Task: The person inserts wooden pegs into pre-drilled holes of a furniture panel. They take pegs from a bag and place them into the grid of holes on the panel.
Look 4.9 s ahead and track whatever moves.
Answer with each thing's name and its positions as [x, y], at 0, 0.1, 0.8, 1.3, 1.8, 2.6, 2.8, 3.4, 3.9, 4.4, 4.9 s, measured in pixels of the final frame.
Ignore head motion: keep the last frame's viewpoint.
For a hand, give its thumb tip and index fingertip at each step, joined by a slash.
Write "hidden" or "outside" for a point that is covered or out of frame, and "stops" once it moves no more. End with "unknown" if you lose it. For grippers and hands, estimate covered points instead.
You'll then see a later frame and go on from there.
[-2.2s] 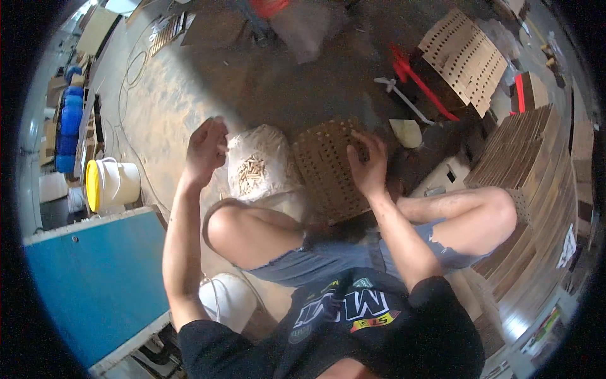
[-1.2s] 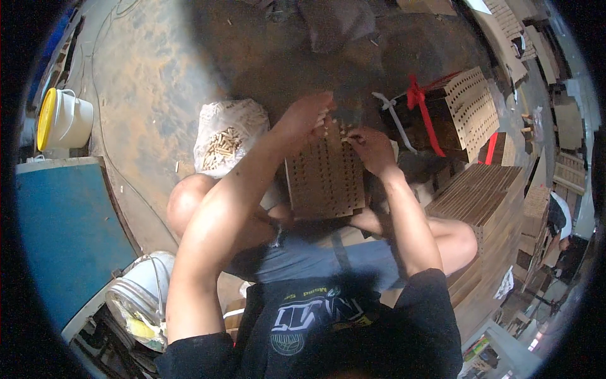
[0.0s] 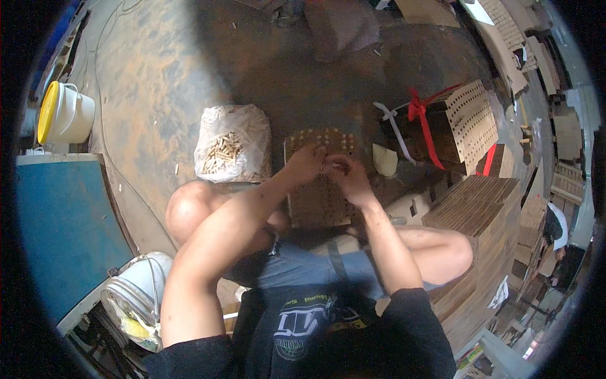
handful of wooden pegs: [322, 163] [321, 165] [335, 198] [323, 172] [319, 163] [318, 166] [317, 174] hidden hidden [332, 166] hidden
wooden peg: [332, 165] [326, 165] [332, 147] [325, 151] hidden hidden hidden hidden hidden hidden hidden
wooden peg: hidden hidden hidden hidden hidden [328, 192] [330, 192] [325, 151] [304, 144] hidden hidden
wooden peg: hidden hidden hidden hidden hidden hidden hidden hidden hidden [337, 157] [304, 151]
left hand: [322, 156]/[320, 152] [323, 159]/[320, 152] [342, 187]/[335, 189] [324, 179]/[321, 172] [316, 150]/[317, 149] [322, 169]/[322, 160] [311, 179]/[310, 174] [312, 187]/[311, 185] [316, 192]/[315, 192] [329, 174]/[328, 166] [328, 197]/[331, 191]
right hand: [326, 166]/[327, 162] [325, 169]/[326, 164] [336, 147]/[337, 141] [334, 154]/[328, 145] [330, 155]/[329, 150] [329, 162]/[324, 147] [328, 190]/[326, 175] [324, 154]/[324, 150] [304, 147]/[307, 142] [336, 162]/[337, 156] [310, 146]/[312, 141]

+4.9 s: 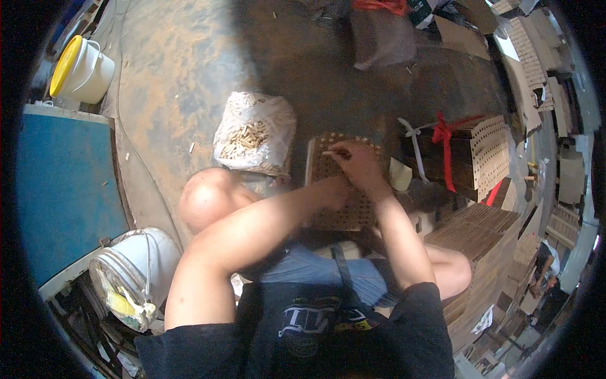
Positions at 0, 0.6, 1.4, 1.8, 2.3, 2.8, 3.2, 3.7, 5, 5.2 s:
handful of wooden pegs: hidden hidden [350, 179] [348, 184] [347, 190] [345, 197] [354, 173] [355, 175] [353, 182] [358, 180]
wooden peg: [329, 153] [312, 146] hidden hidden hidden hidden hidden hidden hidden hidden
wooden peg: hidden hidden [357, 175] [350, 167] [365, 167] [378, 164] [367, 164] hidden hidden hidden
left hand: [339, 202]/[343, 196] [349, 200]/[357, 196] [347, 174]/[347, 174] [336, 218]/[338, 212] [337, 215]/[335, 211] [340, 207]/[347, 194] [353, 170]/[346, 170] [362, 173]/[363, 170] [355, 182]/[361, 173] [361, 183]/[364, 173]
right hand: [336, 149]/[338, 144] [321, 148]/[318, 148] [356, 183]/[360, 174] [351, 172]/[356, 163] [364, 172]/[369, 164] [382, 166]/[383, 162] [376, 171]/[374, 160] [364, 175]/[365, 165] [357, 174]/[355, 168] [372, 168]/[369, 163]

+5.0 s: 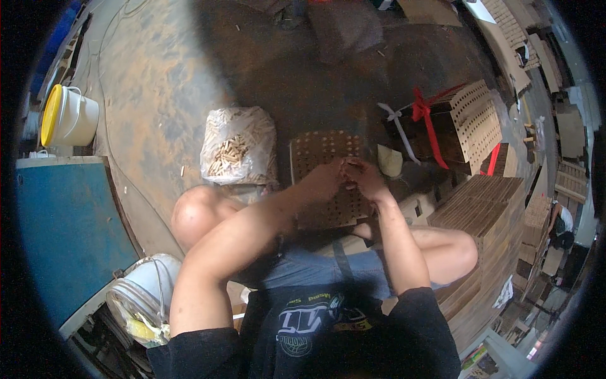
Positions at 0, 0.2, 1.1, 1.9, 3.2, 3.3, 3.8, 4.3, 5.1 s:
handful of wooden pegs: [342, 177] [346, 175] hidden [340, 173] [352, 157] [358, 160] [397, 180] [372, 152] [393, 173]
wooden peg: [348, 165] [352, 164] [337, 151] hidden hidden hidden hidden hidden hidden
wooden peg: hidden hidden hidden hidden [361, 152] [353, 153] [316, 158] hidden hidden
wooden peg: hidden hidden hidden hidden hidden hidden hidden [380, 150] [309, 161]
left hand: [343, 177]/[349, 167] [348, 177]/[352, 167] [334, 176]/[329, 174] [340, 172]/[340, 166] [340, 143]/[349, 136] [381, 168]/[382, 166] [394, 175]/[392, 179] [370, 149]/[368, 148] [393, 175]/[392, 169]
right hand: [344, 168]/[341, 163] [357, 160]/[354, 156] [336, 155]/[338, 149] [353, 165]/[353, 159] [370, 153]/[370, 149] [378, 160]/[363, 151] [317, 162]/[317, 155] [374, 145]/[364, 141] [316, 156]/[316, 153]

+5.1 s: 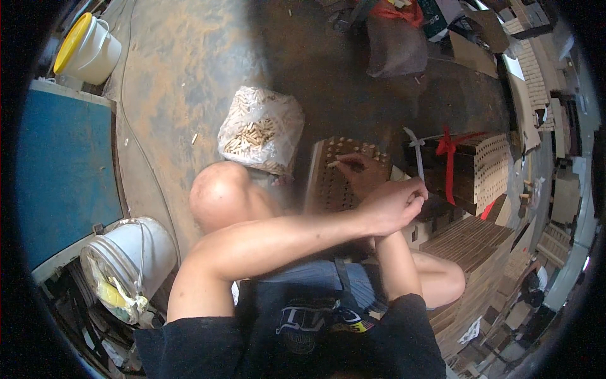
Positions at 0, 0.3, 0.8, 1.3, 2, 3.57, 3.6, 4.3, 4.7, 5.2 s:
handful of wooden pegs: [418, 197] [413, 191] [406, 181] hidden hidden hidden hidden hidden hidden hidden
handful of wooden pegs: hidden hidden hidden hidden hidden [224, 135] [229, 131] [253, 118] [249, 112] [242, 111]
wooden peg: hidden hidden hidden [388, 162] [382, 173] hidden hidden hidden hidden hidden
left hand: [418, 199]/[417, 193] [415, 194]/[414, 189] [415, 183]/[414, 179] [394, 160]/[391, 156] [382, 148]/[381, 126] [258, 128]/[248, 120] [261, 131]/[250, 120] [266, 126]/[266, 118] [264, 119]/[256, 112] [258, 111]/[242, 108]
right hand: [343, 161]/[342, 158] [334, 164]/[335, 157] [332, 151]/[336, 150] [373, 166]/[374, 159] [389, 178]/[389, 173] [348, 185]/[359, 173] [348, 184]/[359, 173] [351, 181]/[358, 170] [354, 181]/[362, 169] [350, 178]/[358, 164]

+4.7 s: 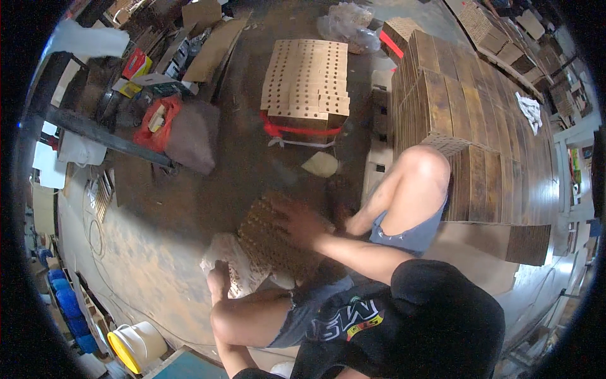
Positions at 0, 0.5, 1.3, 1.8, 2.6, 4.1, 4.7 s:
handful of wooden pegs: [218, 271] [213, 277] [242, 218] stops
wooden peg: hidden hidden [251, 214] [281, 205] hidden hidden hidden
wooden peg: hidden hidden hidden hidden hidden [257, 220] [275, 225]
left hand: [226, 263]/[221, 265] [216, 267]/[212, 275] [240, 210]/[244, 212] [215, 204]/[233, 206] [211, 210]/[229, 207] stops
right hand: [281, 230]/[273, 219] [276, 233]/[270, 220] [251, 215]/[248, 208] [286, 199]/[283, 194] [264, 226]/[258, 217] [257, 222]/[258, 218] [278, 220]/[270, 218]

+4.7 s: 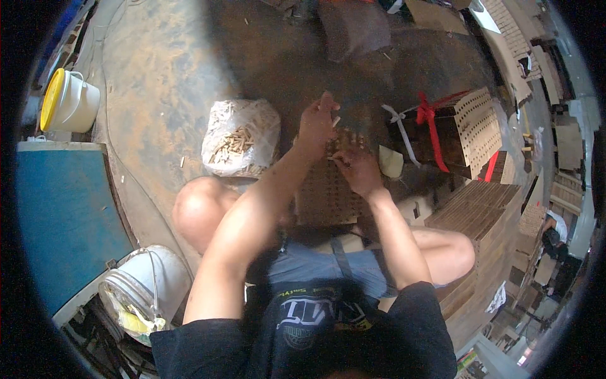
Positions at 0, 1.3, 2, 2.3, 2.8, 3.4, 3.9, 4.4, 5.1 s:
handful of wooden pegs: [334, 122] [319, 118] [327, 110] [342, 128] hidden hidden [358, 141] [354, 136] [348, 129]
wooden peg: hidden [331, 141] [312, 157] hidden hidden hidden hidden hidden hidden
wooden peg: hidden hidden hidden [347, 130] [318, 152] [300, 157] hidden hidden hidden
wooden peg: hidden hidden hidden hidden hidden hidden [360, 146] [362, 168] [356, 161]
left hand: [327, 93]/[335, 105] [328, 109]/[320, 109] [329, 102]/[327, 107] [344, 130]/[347, 122] [325, 98]/[324, 95] [325, 95]/[326, 98] [362, 118]/[361, 142] [346, 119]/[344, 133] [349, 116]/[347, 127]
right hand: [340, 159]/[337, 150] [336, 142]/[336, 137] [318, 157]/[322, 154] [352, 130]/[347, 126] [335, 147]/[337, 143] [299, 161]/[304, 155] [356, 144]/[356, 138] [371, 167]/[372, 161] [364, 163]/[359, 153]

